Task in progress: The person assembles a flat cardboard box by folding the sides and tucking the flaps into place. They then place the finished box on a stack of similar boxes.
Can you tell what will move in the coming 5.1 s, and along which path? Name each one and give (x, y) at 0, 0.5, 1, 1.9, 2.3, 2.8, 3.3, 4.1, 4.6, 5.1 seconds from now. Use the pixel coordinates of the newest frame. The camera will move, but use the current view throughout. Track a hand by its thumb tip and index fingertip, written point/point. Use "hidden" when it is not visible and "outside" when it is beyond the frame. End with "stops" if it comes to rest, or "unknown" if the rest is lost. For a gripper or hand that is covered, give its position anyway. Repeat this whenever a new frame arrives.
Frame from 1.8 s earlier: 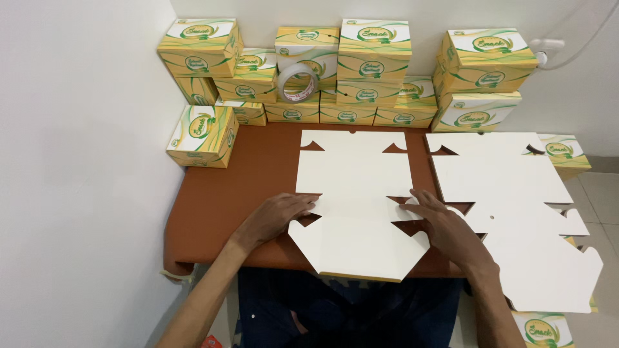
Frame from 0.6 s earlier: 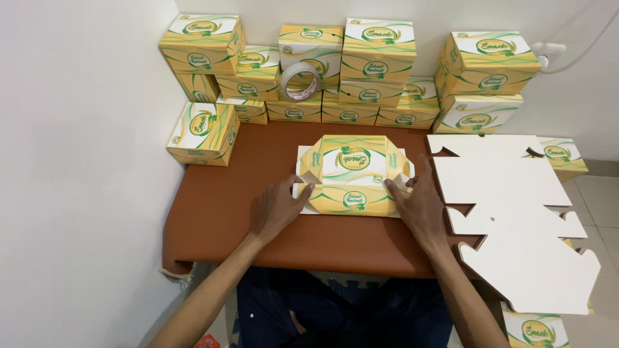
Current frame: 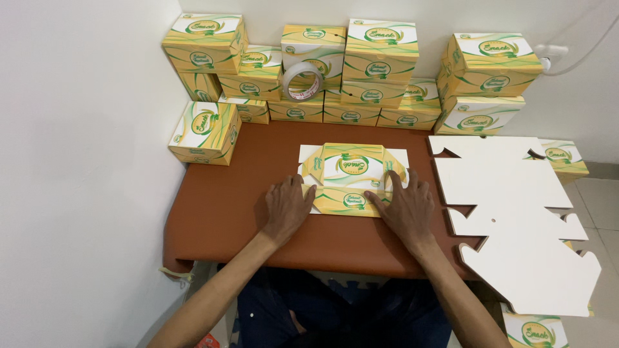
left hand: (314, 188)/(301, 186) (352, 190)/(348, 171) (353, 192)/(351, 168) (353, 194)/(355, 171) (353, 194)/(354, 171) (333, 164)/(324, 148) (328, 196)/(315, 148) (326, 191)/(315, 164) (326, 192)/(321, 174) (320, 190)/(322, 179)
right hand: (365, 192)/(392, 175) (368, 191)/(355, 182) (356, 190)/(360, 180) (355, 190)/(356, 171) (355, 190)/(356, 171) (371, 184)/(378, 152) (376, 197)/(391, 135) (382, 193)/(402, 169) (383, 189)/(395, 179) (386, 194)/(391, 187)

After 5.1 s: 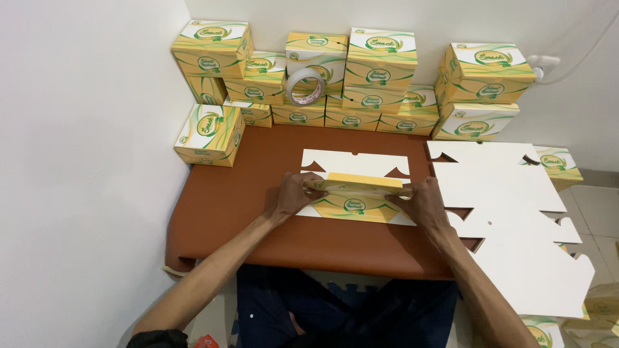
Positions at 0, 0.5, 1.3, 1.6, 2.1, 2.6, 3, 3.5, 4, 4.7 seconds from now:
white and yellow cardboard snack box blank: (356, 188) (356, 188) (358, 196) (355, 196) (355, 195) (357, 199) (346, 207) (343, 219) (338, 208) (357, 188)
left hand: (323, 192)/(324, 181) (310, 196)/(329, 193) (310, 202)/(327, 204) (327, 208)/(347, 197) (335, 209)/(348, 197) (345, 218)/(348, 199) (333, 218)/(336, 205) (351, 230)/(336, 208) (324, 210)/(334, 193) (332, 183)/(366, 175)
right hand: (387, 198)/(391, 190) (414, 215)/(382, 202) (403, 219)/(374, 197) (386, 214)/(364, 201) (378, 208)/(364, 200) (376, 183)/(351, 168) (386, 198)/(365, 185) (391, 219)/(374, 208) (395, 207)/(384, 188) (414, 251)/(400, 222)

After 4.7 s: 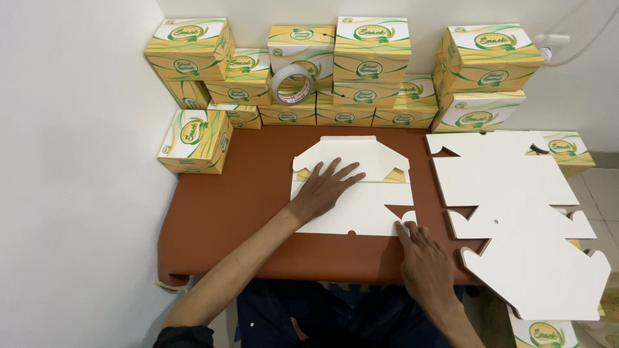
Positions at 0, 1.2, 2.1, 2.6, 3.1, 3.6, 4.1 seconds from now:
left hand: (326, 184)/(361, 175) (367, 225)/(374, 207) (374, 231)/(382, 211) (345, 223)/(362, 194) (295, 216)/(309, 207) (307, 219)/(302, 225) (321, 234)/(305, 194)
right hand: (415, 253)/(400, 224) (375, 228)/(410, 204) (392, 233)/(410, 187) (353, 241)/(369, 210) (354, 237)/(355, 213) (353, 239)/(351, 218) (354, 239)/(351, 219)

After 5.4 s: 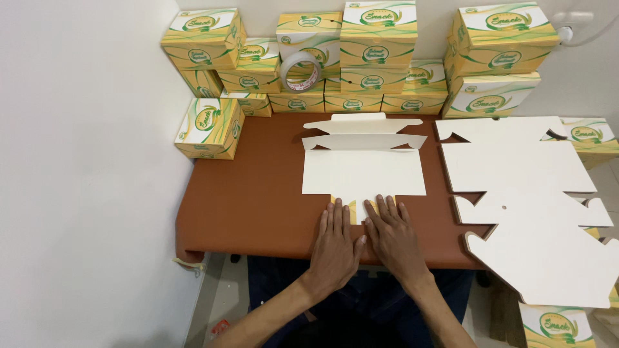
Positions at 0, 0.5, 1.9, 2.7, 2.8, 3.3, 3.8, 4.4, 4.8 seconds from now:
left hand: (364, 236)/(347, 207) (325, 216)/(326, 186) (345, 256)/(348, 211) (346, 224)/(348, 206) (345, 218)/(340, 208) (342, 178)/(345, 183) (344, 173)/(341, 172) (363, 216)/(362, 184) (366, 218)/(363, 185)
right hand: (367, 223)/(365, 201) (395, 211)/(403, 181) (372, 249)/(377, 205) (391, 226)/(382, 203) (393, 219)/(386, 204) (384, 192)/(391, 180) (381, 191)/(367, 177) (364, 191)/(363, 173) (365, 194)/(366, 174)

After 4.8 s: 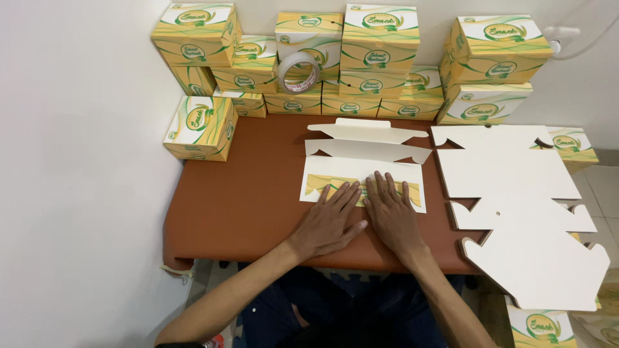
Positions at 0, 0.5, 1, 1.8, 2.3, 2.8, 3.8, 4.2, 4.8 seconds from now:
white and yellow cardboard snack box blank: (364, 169) (363, 169) (363, 170) (363, 181) (364, 189) (363, 190) (358, 188) stops
left hand: (366, 224)/(362, 191) (368, 228)/(368, 193) (363, 220)/(368, 194) (349, 218)/(353, 210) (354, 247)/(362, 214) (357, 241)/(369, 203) (357, 241)/(368, 206) (356, 238)/(359, 194) (303, 177)/(317, 168)
right hand: (364, 199)/(364, 179) (365, 218)/(366, 197) (370, 219)/(371, 197) (404, 205)/(404, 201) (390, 194)/(410, 166) (389, 198)/(408, 161) (351, 188)/(379, 154) (351, 193)/(375, 181) (370, 199)/(372, 182)

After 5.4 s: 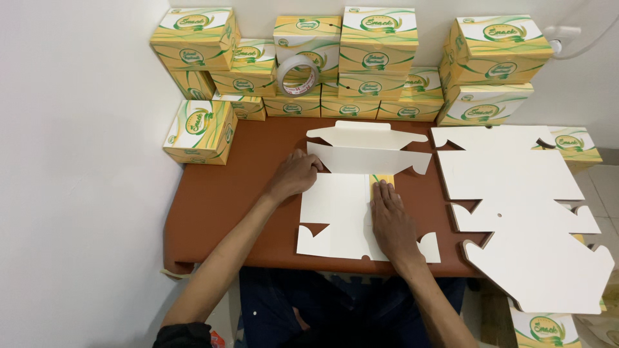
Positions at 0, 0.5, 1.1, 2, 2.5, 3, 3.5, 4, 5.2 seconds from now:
white and yellow cardboard snack box blank: (361, 194) (360, 195) (362, 196) (365, 194) (364, 194) (364, 195) (367, 197) (365, 198) (386, 193)
left hand: (313, 169)/(318, 172) (307, 173)/(312, 175) (311, 166)/(306, 168) (353, 200)/(358, 189) (351, 207)/(358, 188) (370, 215)/(359, 185) (326, 212)/(333, 177) (315, 211)/(316, 183) (354, 154)/(376, 148)
right hand: (374, 203)/(376, 186) (375, 202)/(377, 186) (371, 202)/(374, 185) (369, 203)/(370, 184) (370, 202)/(371, 184) (361, 203)/(372, 185) (404, 198)/(407, 169) (422, 202)/(422, 179) (454, 233)/(469, 205)

